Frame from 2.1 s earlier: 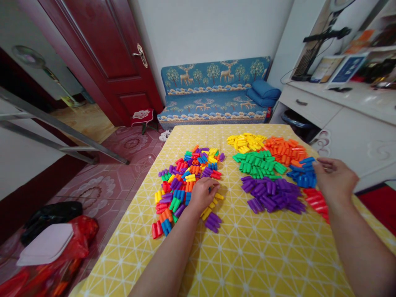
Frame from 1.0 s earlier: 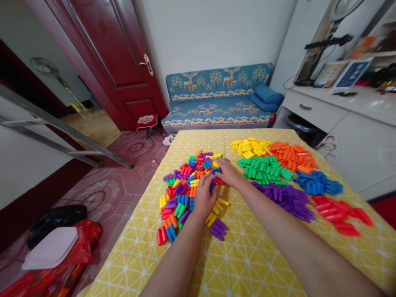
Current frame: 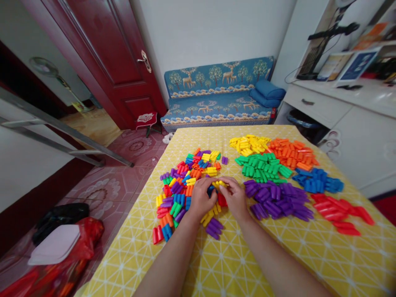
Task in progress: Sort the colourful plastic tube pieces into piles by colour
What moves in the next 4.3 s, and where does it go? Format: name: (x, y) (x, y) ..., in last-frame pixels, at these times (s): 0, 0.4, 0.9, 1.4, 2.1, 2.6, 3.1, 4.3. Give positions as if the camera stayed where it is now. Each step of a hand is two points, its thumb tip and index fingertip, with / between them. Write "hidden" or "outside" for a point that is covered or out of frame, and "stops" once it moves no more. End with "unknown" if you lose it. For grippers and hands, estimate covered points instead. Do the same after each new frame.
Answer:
yellow tube piece: (218, 184) (217, 182) (215, 180) (218, 182) (220, 184) (221, 182) (223, 183) (332, 173)
right hand: (222, 185)/(219, 180) (219, 187)/(218, 178) (222, 185)/(220, 180) (223, 185)/(222, 180) (221, 186)/(218, 181) (220, 184)/(220, 179) (223, 185)/(222, 181) (329, 176)/(331, 167)

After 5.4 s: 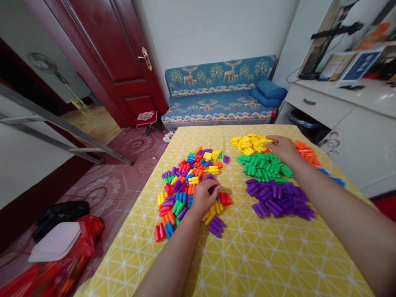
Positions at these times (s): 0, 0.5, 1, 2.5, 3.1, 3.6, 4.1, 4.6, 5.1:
yellow tube piece: (213, 169) (217, 175) (221, 181) (222, 183) (221, 184) (218, 183) (220, 183) stops
left hand: (219, 187)/(221, 187) (216, 183)/(219, 182) (216, 183)/(218, 176) (224, 190)/(220, 175) (226, 192)/(222, 177) (225, 189)/(219, 176) (221, 190)/(222, 176) (218, 192)/(225, 178) (221, 186)/(222, 181)
right hand: (264, 146)/(265, 140) (217, 179)/(208, 170) (222, 183)/(223, 178) (229, 180)/(224, 177) (225, 181)/(224, 175) (223, 182)/(222, 176) (226, 180)/(224, 176) (227, 180)/(225, 178) (224, 181)/(222, 181)

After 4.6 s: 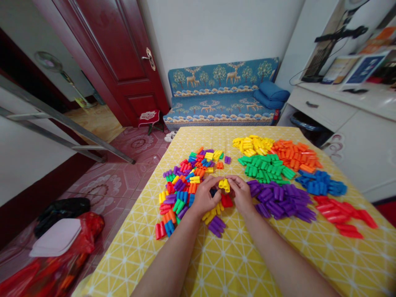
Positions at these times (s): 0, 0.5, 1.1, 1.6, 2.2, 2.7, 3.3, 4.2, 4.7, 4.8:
yellow tube piece: (224, 185) (223, 184) (221, 186) (219, 179) (219, 181) (223, 157) (236, 142) hidden hidden hidden
left hand: (219, 192)/(226, 178) (222, 186)/(223, 181) (219, 188)/(224, 180) (220, 185)/(220, 180) (220, 183)/(219, 178) (225, 158)/(223, 160) (238, 146)/(236, 144) (206, 190)/(215, 179) (211, 180)/(216, 174) (214, 181)/(217, 174)
right hand: (228, 179)/(226, 178) (225, 181)/(223, 181) (226, 181)/(225, 179) (229, 179)/(223, 179) (234, 177)/(223, 180) (230, 177)/(222, 182) (229, 176)/(221, 181) (222, 186)/(218, 176) stops

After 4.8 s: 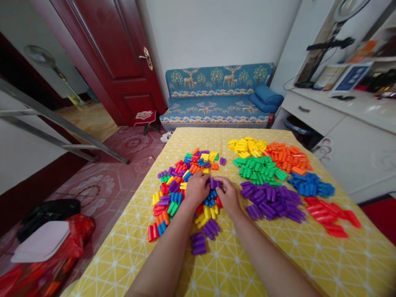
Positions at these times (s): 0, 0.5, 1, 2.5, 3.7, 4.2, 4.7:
purple tube piece: (215, 183) (275, 188) (279, 195) hidden hidden hidden hidden
purple tube piece: hidden (208, 182) (208, 182) (216, 183) hidden hidden hidden
blue tube piece: hidden (213, 196) (213, 196) hidden (211, 191) (212, 187) (216, 186)
left hand: (208, 182)/(212, 175) (212, 187)/(212, 177) (211, 185)/(213, 174) (219, 190)/(218, 180) (215, 187)/(218, 183) (210, 180)/(214, 173) (210, 181)/(215, 176)
right hand: (218, 188)/(214, 179) (278, 183)/(274, 177) (286, 194)/(280, 189) (221, 193)/(221, 184) (240, 190)/(231, 185) (220, 196)/(214, 184) (222, 192)/(217, 185)

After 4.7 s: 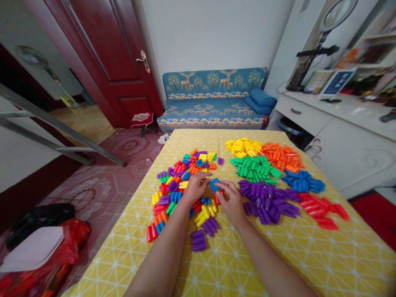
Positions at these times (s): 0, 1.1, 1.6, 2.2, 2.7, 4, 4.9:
blue tube piece: (206, 200) (207, 201) (220, 189) (218, 187) (219, 188) (219, 188) (320, 184)
left hand: (208, 180)/(213, 175) (208, 176)/(210, 173) (213, 180)/(213, 176) (216, 190)/(217, 182) (215, 188)/(217, 183) stops
right hand: (220, 190)/(216, 184) (203, 206)/(202, 196) (220, 184)/(218, 182) (218, 189)/(217, 182) (217, 191)/(216, 181) (215, 191)/(216, 182) (312, 181)/(315, 179)

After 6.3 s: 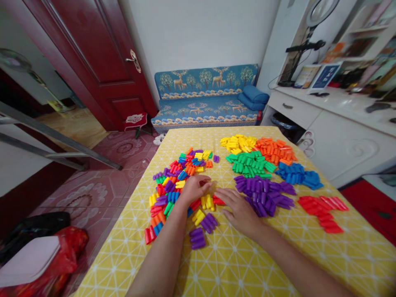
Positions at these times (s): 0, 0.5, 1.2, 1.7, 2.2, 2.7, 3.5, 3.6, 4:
red tube piece: (218, 200) (278, 196) hidden hidden hidden hidden hidden hidden hidden
orange tube piece: hidden hidden hidden hidden (193, 188) (205, 202) stops
pile of mixed-colour tube pieces: (176, 182) (176, 182) (176, 182) (176, 182) (176, 182) (176, 182) (184, 186) (187, 186) (193, 187)
left hand: (211, 184)/(211, 180) (212, 184)/(211, 181) (211, 184)/(211, 180) (195, 169)/(201, 172) (169, 171)/(175, 166) (172, 166)/(177, 165) (172, 170)/(174, 165) (178, 171)/(180, 164) (208, 184)/(207, 176)
right hand: (227, 206)/(214, 194) (279, 194)/(278, 188) (302, 210)/(302, 195) (223, 203)/(220, 188) (205, 204)/(203, 187) (203, 202)/(201, 189) (211, 194)/(210, 180) (210, 194)/(211, 179) (211, 194)/(212, 178)

